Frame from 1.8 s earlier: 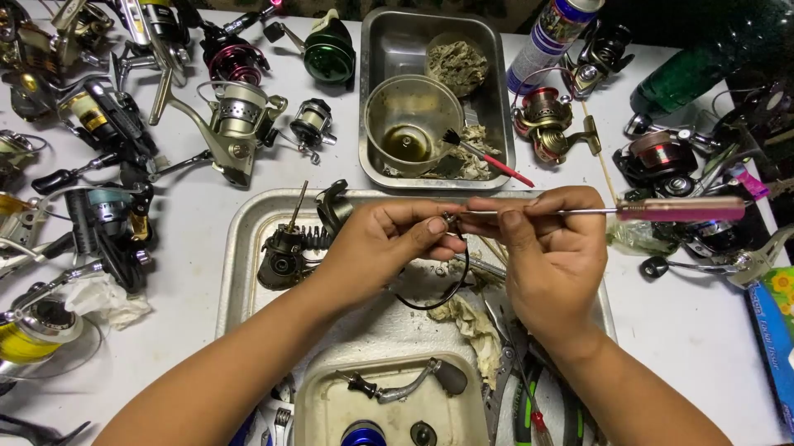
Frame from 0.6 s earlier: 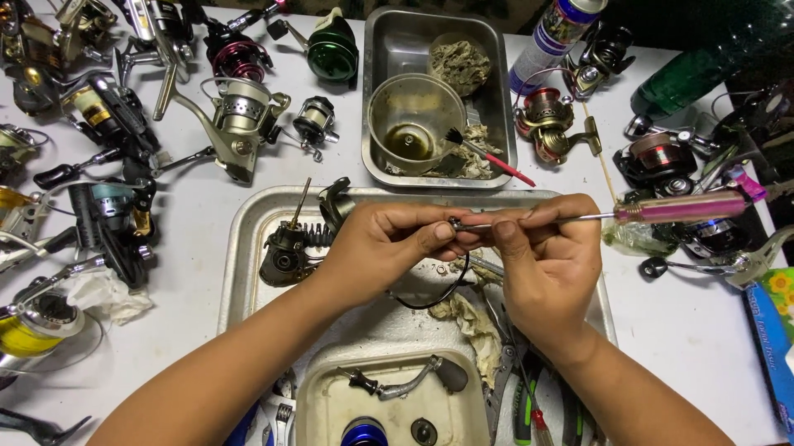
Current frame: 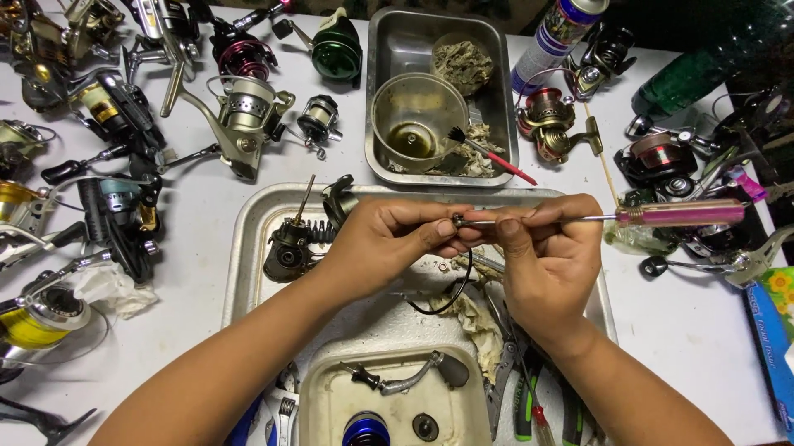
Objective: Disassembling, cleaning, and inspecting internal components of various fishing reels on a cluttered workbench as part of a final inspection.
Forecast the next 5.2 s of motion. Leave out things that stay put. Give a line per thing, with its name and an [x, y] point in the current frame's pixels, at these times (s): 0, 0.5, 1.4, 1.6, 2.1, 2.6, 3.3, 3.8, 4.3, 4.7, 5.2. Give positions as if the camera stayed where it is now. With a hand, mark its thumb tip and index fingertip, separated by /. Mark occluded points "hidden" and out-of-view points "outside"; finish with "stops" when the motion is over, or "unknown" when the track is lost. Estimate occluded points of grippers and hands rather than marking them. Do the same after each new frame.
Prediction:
pink-handled screwdriver: [623, 217] [618, 213] [618, 237] [620, 225] [614, 227] [630, 224] [628, 211] [614, 224] [621, 230] [621, 242] [628, 232]
curved black bail wire: [460, 287] [465, 293] [466, 289] [470, 277] [475, 280] [492, 269] [467, 268] stops
right hand: [510, 221]/[537, 221] [519, 214]/[540, 217] [494, 225]/[523, 230] [515, 220]/[533, 229] [504, 222]/[527, 228] [511, 212]/[539, 218] [513, 211]/[536, 214] [489, 225]/[514, 227] [492, 224]/[519, 227] [487, 228]/[495, 237] [497, 225]/[521, 228]

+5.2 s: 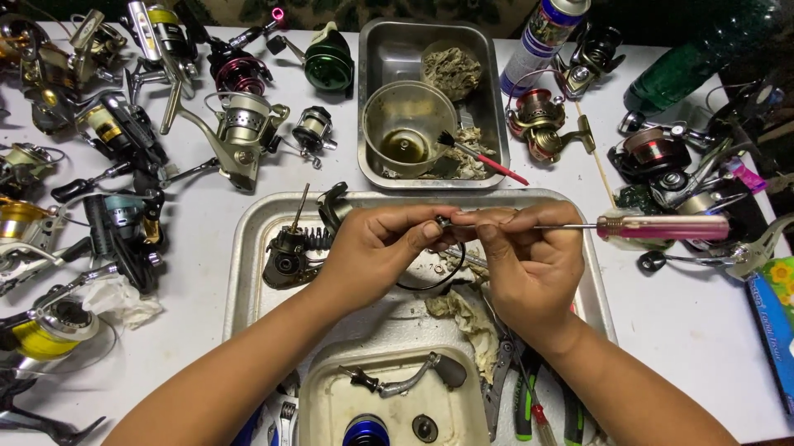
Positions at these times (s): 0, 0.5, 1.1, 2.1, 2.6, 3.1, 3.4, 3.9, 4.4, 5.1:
pink-handled screwdriver: [605, 227] [605, 229] [615, 217] [600, 202] [604, 210] [600, 220] [601, 216] [602, 218] [595, 219] [600, 213]
curved black bail wire: [453, 271] [450, 270] [456, 261] [464, 243] [464, 248] [460, 258] [459, 260] [459, 257] [454, 264] [450, 268]
right hand: [481, 225]/[504, 227] [479, 228]/[502, 228] [497, 221]/[526, 221] [490, 209]/[514, 208] [487, 221]/[510, 219] [478, 227]/[502, 226] [483, 223]/[513, 221] [480, 224]/[506, 223] [478, 225]/[500, 228] [483, 222]/[511, 218]

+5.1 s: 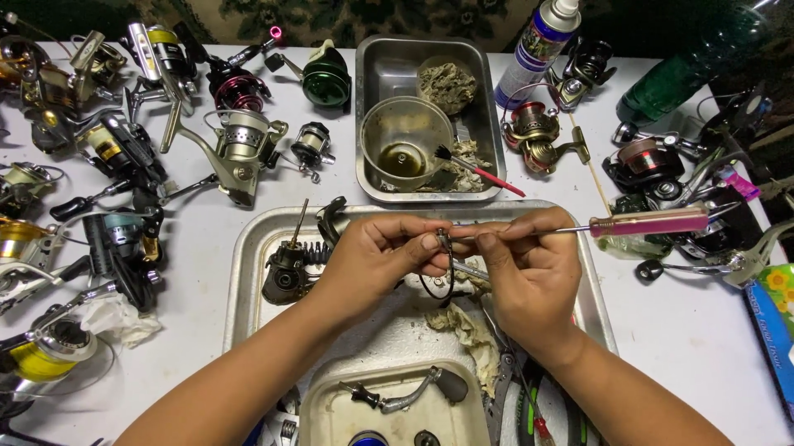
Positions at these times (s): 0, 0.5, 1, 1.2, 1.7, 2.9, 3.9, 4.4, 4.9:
pink-handled screwdriver: [597, 227] [588, 233] [593, 238] [584, 244] [591, 241] [640, 185] [497, 257] stops
curved black bail wire: [449, 282] [437, 277] [436, 277] [429, 274] [431, 272] [447, 252] [438, 244] [478, 236] [381, 287]
left hand: [437, 243]/[449, 229] [436, 241]/[449, 229] [433, 237]/[445, 224] [435, 236]/[445, 223] [438, 240]/[447, 225] [442, 260]/[451, 231] [433, 258]/[437, 226] [457, 252]/[471, 223] [373, 196]/[382, 195]
right hand: [482, 238]/[509, 233] [477, 243]/[497, 243] [481, 237]/[503, 240] [472, 242]/[494, 246] [477, 239]/[498, 245] [538, 203]/[551, 189] [536, 313]/[534, 304] [484, 267]/[485, 245] [403, 276]/[405, 266]

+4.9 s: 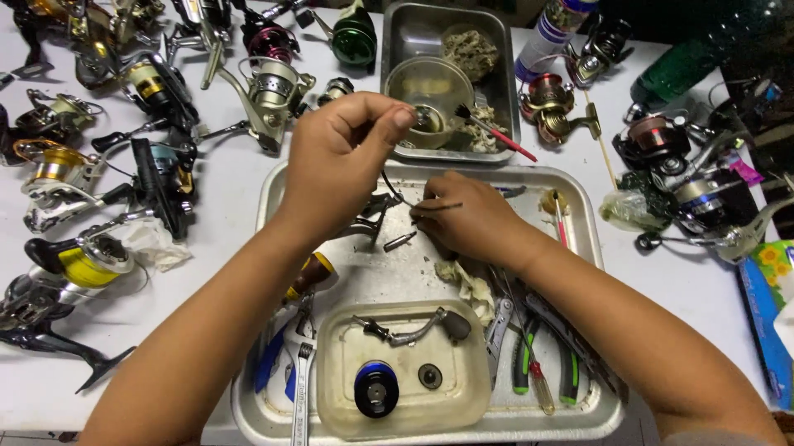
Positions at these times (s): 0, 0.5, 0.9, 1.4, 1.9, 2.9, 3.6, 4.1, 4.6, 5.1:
curved black bail wire: [407, 202] [469, 155] [468, 192] [465, 196] [464, 195] [461, 190] [455, 180] [454, 188] [455, 193] [470, 203]
left hand: [408, 113]/[414, 120] [442, 140]/[447, 144] [454, 186]/[457, 190] [460, 193]/[459, 196] [454, 193]/[454, 202] [451, 183]/[448, 190] [444, 182]/[445, 186] [448, 185]/[447, 190] [445, 189]/[444, 196] [446, 198]/[440, 206]
right hand: [417, 223]/[419, 215] [507, 170]/[503, 155] [487, 195]/[470, 182] [464, 215]/[469, 207] [471, 212]/[470, 192] [474, 192]/[467, 182] [460, 198]/[460, 186] [461, 194]/[460, 179] [457, 197]/[455, 186] [461, 199]/[450, 188]

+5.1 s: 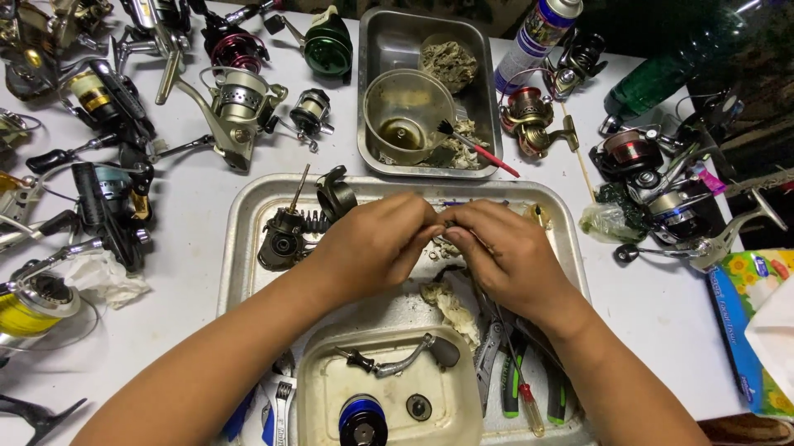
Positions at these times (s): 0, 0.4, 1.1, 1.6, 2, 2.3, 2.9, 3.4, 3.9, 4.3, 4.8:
curved black bail wire: [458, 232] [472, 242] [459, 239] [422, 222] [415, 232] [415, 232] [417, 234] [416, 236] [416, 236] [414, 233] [409, 232]
left hand: [434, 227]/[427, 235] [436, 235]/[423, 243] [454, 233]/[457, 222] [414, 219]/[403, 198] [384, 198]/[369, 168] [392, 194]/[371, 167] [396, 195]/[371, 166] [396, 196]/[371, 167] [396, 200]/[371, 168] [403, 207]/[376, 166] [381, 212]/[371, 155]
right hand: [449, 228]/[437, 216] [447, 235]/[435, 227] [462, 244]/[448, 238] [451, 245]/[442, 246] [439, 259]/[435, 249] stops

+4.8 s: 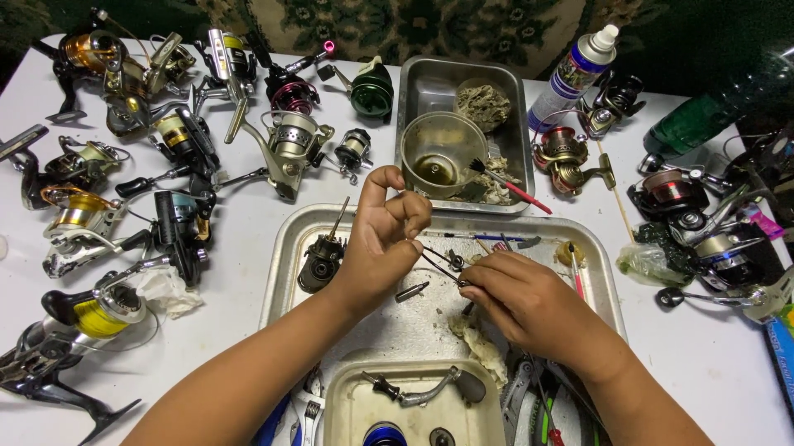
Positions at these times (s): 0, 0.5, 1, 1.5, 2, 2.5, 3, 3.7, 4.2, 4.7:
curved black bail wire: [438, 264] [437, 262] [443, 263] [477, 278] [471, 275] [470, 268] [473, 278] [475, 266] [466, 255] [469, 250]
left hand: [413, 244]/[405, 193] [413, 240]/[400, 193] [431, 233]/[421, 209] [469, 257]/[446, 270] [470, 250]/[447, 270] [468, 239]/[448, 262] [471, 255]/[447, 270] [467, 238]/[453, 265] [463, 227]/[447, 260] [461, 223]/[456, 257]
right hand: [467, 293]/[464, 281] [468, 293]/[463, 281] [467, 290]/[468, 279] [488, 276]/[465, 282] [476, 286]/[468, 303] [475, 278]/[472, 269] [477, 287]/[475, 302] [473, 276]/[470, 277] [477, 259]/[470, 248] [475, 262]/[477, 248]

